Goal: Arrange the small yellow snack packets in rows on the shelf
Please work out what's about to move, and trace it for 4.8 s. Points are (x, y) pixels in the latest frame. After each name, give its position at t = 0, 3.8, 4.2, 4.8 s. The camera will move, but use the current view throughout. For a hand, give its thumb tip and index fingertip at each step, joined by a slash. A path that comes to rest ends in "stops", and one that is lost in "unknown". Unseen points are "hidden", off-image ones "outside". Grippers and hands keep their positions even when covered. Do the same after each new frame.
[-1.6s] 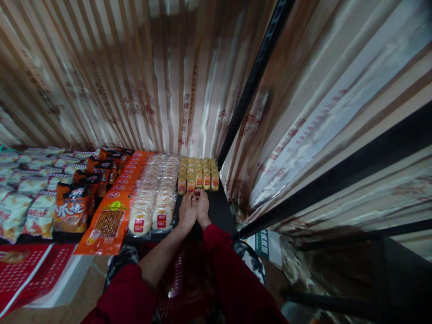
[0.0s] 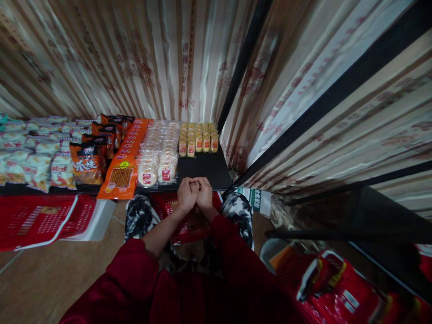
left hand: (193, 184)/(195, 183) (189, 216)/(187, 217) (188, 218)/(189, 215) (187, 221)/(187, 211)

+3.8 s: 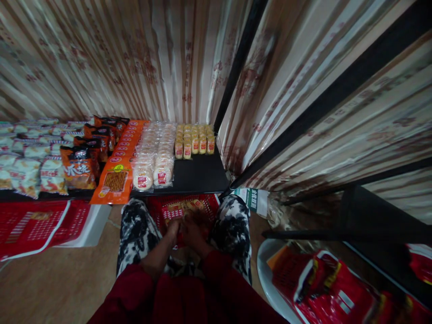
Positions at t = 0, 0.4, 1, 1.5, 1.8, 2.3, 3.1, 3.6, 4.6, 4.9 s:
small yellow snack packet: hidden hidden (185, 218) (184, 218) (184, 218) (183, 221) (189, 205) (194, 198) (199, 175) (199, 170)
left hand: (186, 220)/(184, 220) (185, 221)/(185, 218) (183, 224)/(184, 214) (183, 224)/(186, 217) (182, 223)/(187, 217) (181, 223)/(189, 218) (189, 216)/(187, 213) (191, 210)/(190, 207) (195, 188)/(196, 182) (196, 183)/(196, 176)

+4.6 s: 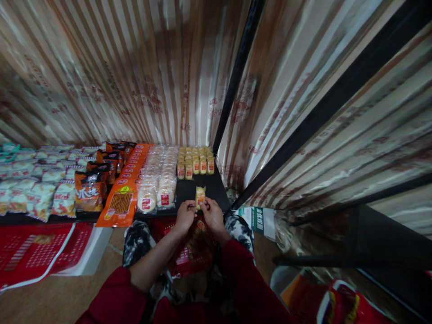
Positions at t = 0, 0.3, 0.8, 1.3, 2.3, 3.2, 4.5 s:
small yellow snack packet: (200, 196) (200, 192) (199, 185) (199, 179) (197, 174) stops
left hand: (197, 210)/(197, 204) (197, 204)/(197, 198) (195, 196)/(196, 192) (196, 190)/(198, 184) (198, 185)/(198, 179) (198, 185)/(199, 178) (194, 204)/(200, 202)
right hand: (202, 203)/(201, 199) (202, 199)/(202, 194) (202, 193)/(204, 190) (202, 188)/(201, 184) (201, 184)/(199, 178) (201, 184)/(197, 176) (201, 203)/(195, 196)

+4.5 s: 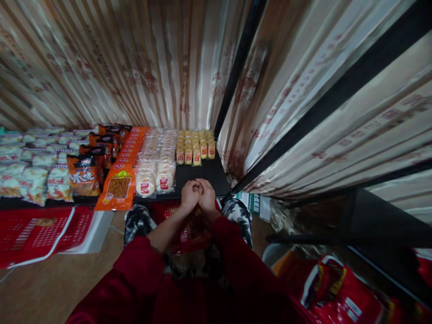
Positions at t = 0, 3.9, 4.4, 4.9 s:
right hand: (201, 187)/(195, 181) (188, 233)/(184, 237) (189, 231)/(186, 234) (195, 227)/(189, 223)

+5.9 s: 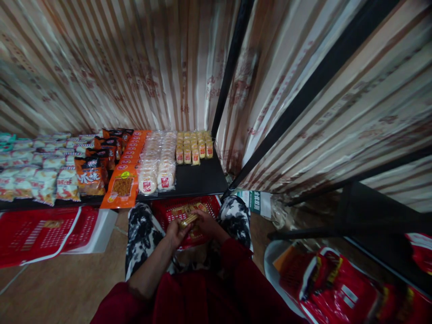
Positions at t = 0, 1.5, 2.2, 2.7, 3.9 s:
small yellow snack packet: (189, 220) (190, 214) (192, 209) (195, 204) (207, 182)
right hand: (198, 221)/(190, 215) (198, 218)/(194, 217) (201, 216)/(199, 208) (201, 211)/(201, 205) (210, 190)/(210, 186)

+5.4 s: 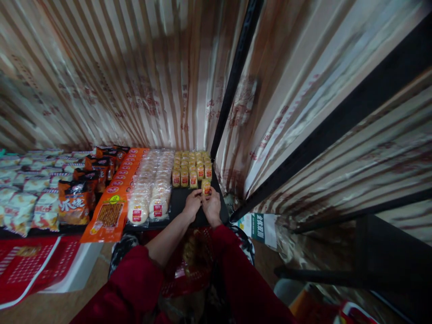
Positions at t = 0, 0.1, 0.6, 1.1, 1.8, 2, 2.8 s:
small yellow snack packet: (206, 187) (206, 187) (205, 182) (202, 178) stops
left hand: (203, 198)/(205, 191) (204, 196)/(205, 189) (198, 196)/(201, 188) (196, 196)/(199, 187) (196, 193)/(197, 184) (195, 193)/(197, 185) (195, 200)/(199, 197)
right hand: (205, 195)/(209, 187) (204, 193)/(208, 186) (203, 187)/(209, 181) (201, 185)/(206, 177) (201, 185)/(205, 177) (202, 185)/(205, 178) (202, 194)/(198, 188)

